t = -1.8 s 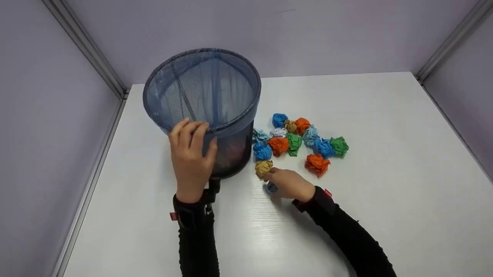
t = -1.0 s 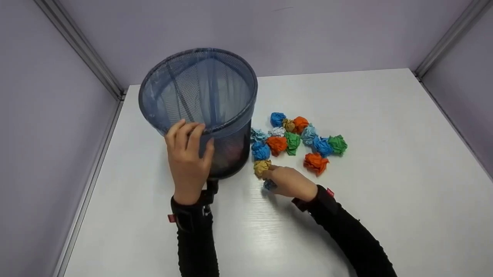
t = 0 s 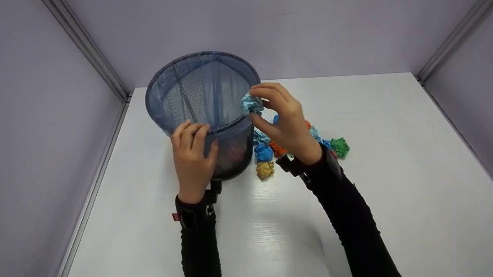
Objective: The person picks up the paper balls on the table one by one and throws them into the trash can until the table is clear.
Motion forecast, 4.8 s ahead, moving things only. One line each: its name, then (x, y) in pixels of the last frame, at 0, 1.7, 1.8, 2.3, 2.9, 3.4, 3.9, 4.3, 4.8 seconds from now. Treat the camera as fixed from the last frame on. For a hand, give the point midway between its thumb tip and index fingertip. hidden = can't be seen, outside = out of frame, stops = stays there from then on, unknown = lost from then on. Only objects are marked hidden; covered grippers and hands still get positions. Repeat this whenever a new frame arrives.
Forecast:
blue paper ball: (327, 144) (327, 144) (327, 144) (327, 144) (324, 147) (321, 147) (322, 146) (327, 139) (296, 135)
right hand: (251, 105) (276, 149) (280, 149) (314, 142) (323, 144) (318, 147) (321, 147) (323, 138) (298, 137)

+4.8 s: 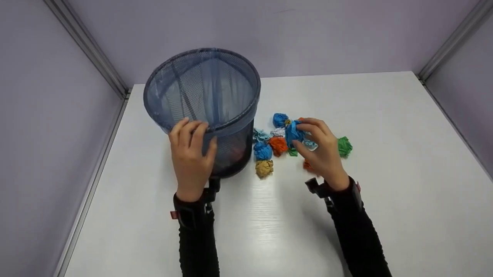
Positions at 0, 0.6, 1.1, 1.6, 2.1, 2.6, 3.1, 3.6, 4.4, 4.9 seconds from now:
blue paper ball: (295, 134) (253, 109) (239, 97) (222, 121) stops
green paper ball: (344, 147) (344, 147) (344, 147) (344, 147) (344, 147) (344, 147) (344, 147) (339, 145) (339, 150) (335, 142)
right hand: (297, 135) (256, 112) (242, 100) (244, 106) (261, 132) (284, 144) (325, 134) (339, 140) (336, 148) (328, 139)

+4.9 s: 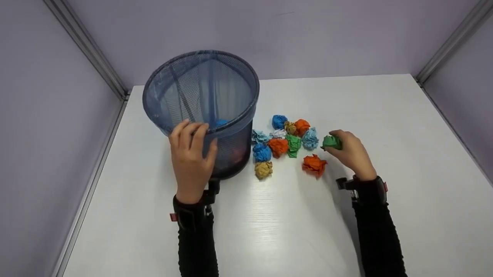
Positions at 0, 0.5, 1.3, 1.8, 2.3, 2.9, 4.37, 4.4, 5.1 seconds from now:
green paper ball: (331, 142) (307, 142) (253, 101) (229, 105) hidden hidden hidden hidden hidden
blue paper ball: (262, 153) (262, 153) (262, 153) (262, 153) (262, 153) (262, 153) (267, 141) (268, 140) (277, 136)
right hand: (327, 141) (302, 141) (251, 103) (240, 99) (252, 119) (261, 147) (264, 142) (265, 141) (275, 139)

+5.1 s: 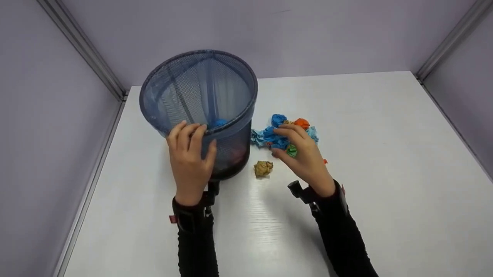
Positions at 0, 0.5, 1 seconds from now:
blue paper ball: (275, 137) (265, 117) (221, 96)
right hand: (274, 140) (266, 120) (225, 100)

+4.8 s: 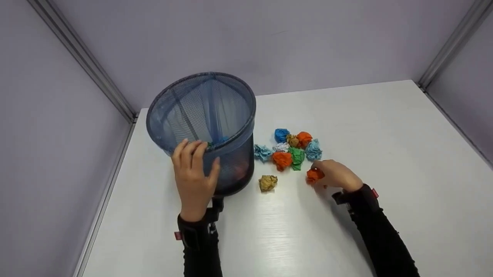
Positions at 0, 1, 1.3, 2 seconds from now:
orange paper ball: (315, 176) (291, 175) (274, 158) (228, 110)
right hand: (311, 178) (290, 172) (275, 156) (234, 105)

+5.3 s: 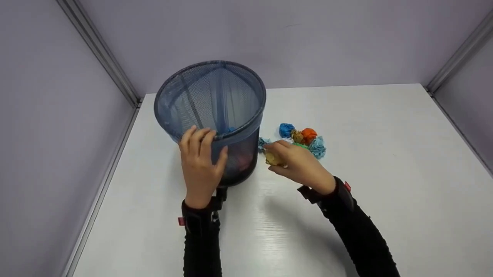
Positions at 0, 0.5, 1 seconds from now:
yellow paper ball: (274, 158) (272, 129) (235, 105)
right hand: (267, 158) (265, 129) (231, 105)

